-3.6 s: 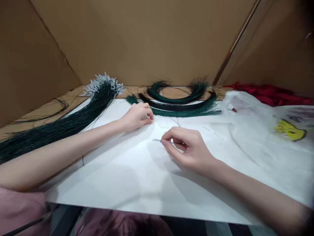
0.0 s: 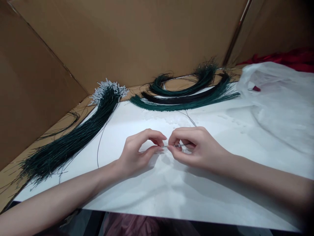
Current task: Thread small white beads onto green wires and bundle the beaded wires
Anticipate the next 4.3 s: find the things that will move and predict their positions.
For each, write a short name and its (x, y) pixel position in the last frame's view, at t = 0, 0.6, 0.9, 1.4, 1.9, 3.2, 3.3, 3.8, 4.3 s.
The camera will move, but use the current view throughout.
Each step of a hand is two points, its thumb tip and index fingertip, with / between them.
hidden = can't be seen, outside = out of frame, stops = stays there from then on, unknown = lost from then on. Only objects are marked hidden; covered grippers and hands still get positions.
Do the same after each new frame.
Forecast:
left hand: (163, 149)/(164, 140) (162, 150)/(162, 132) (162, 151)/(163, 135) (163, 151)/(164, 133) (163, 151)/(165, 135) (165, 150)/(164, 133) stops

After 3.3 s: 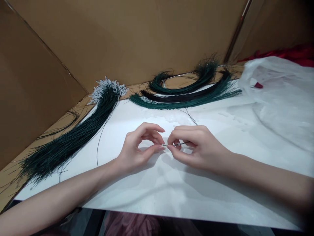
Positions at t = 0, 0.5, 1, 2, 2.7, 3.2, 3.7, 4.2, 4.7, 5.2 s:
small white bead: hidden hidden hidden hidden hidden hidden hidden hidden (157, 127) (159, 145)
left hand: (165, 150)/(163, 132) (165, 149)/(163, 131) (163, 150)/(162, 132) (165, 149)/(164, 132) (163, 147)/(165, 132) (163, 149)/(165, 134) (158, 130)/(160, 121) (155, 116)/(156, 117) (159, 126)/(156, 126) (161, 147)/(158, 138)

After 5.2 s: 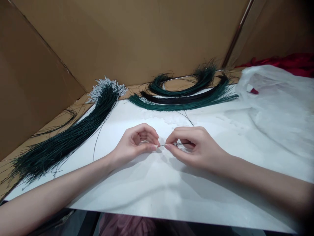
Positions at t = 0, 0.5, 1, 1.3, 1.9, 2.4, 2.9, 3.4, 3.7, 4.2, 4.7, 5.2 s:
left hand: (160, 148)/(157, 139) (160, 152)/(160, 139) (161, 152)/(160, 139) (161, 153)/(160, 140) (161, 154)/(161, 139) (161, 154)/(161, 140) (161, 155)/(161, 140) (161, 155)/(162, 140) (160, 155)/(161, 141) (161, 155)/(162, 141) (163, 151)/(160, 133) (162, 154)/(161, 138)
right hand: (170, 146)/(169, 151) (172, 149)/(169, 153) (171, 148)/(169, 154) (172, 150)/(170, 155) (171, 150)/(169, 155) (172, 150)/(170, 155) (171, 150)/(169, 156) (170, 151)/(170, 158) (171, 151)/(170, 157) (169, 152)/(169, 158) (170, 147)/(169, 152) (170, 146)/(169, 152)

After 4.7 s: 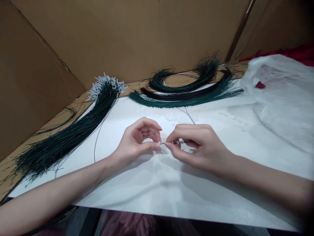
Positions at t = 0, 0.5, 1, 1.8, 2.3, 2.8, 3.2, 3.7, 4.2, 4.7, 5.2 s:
thin green wire: (164, 143) (164, 142) (164, 144) (165, 146) (165, 146) (165, 146) (165, 145) (165, 144) (165, 143) (168, 143) (170, 144)
left hand: (163, 149)/(160, 130) (163, 151)/(161, 135) (166, 153)/(162, 135) (168, 154)/(164, 136) (167, 154)/(165, 136) (168, 155)/(165, 135) (165, 154)/(164, 134) (167, 151)/(166, 133) (164, 145)/(161, 132) stops
right hand: (171, 144)/(170, 150) (171, 143)/(170, 150) (172, 146)/(171, 153) (171, 147)/(172, 156) (171, 147)/(172, 156) (171, 147)/(171, 155) (172, 147)/(171, 151) (171, 146)/(171, 150) (172, 142)/(172, 148) (172, 146)/(170, 147) (172, 148)/(169, 147)

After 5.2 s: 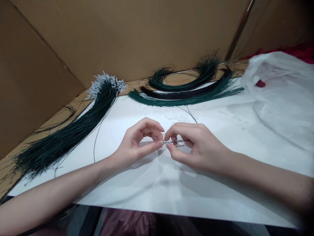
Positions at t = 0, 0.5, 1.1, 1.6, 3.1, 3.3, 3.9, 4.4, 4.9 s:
left hand: (164, 145)/(163, 132) (164, 146)/(163, 132) (164, 145)/(163, 132) (160, 123)/(161, 116) (163, 144)/(160, 133) stops
right hand: (172, 146)/(169, 146) (184, 143)/(168, 144) (175, 144)/(166, 146) (172, 140)/(172, 146) stops

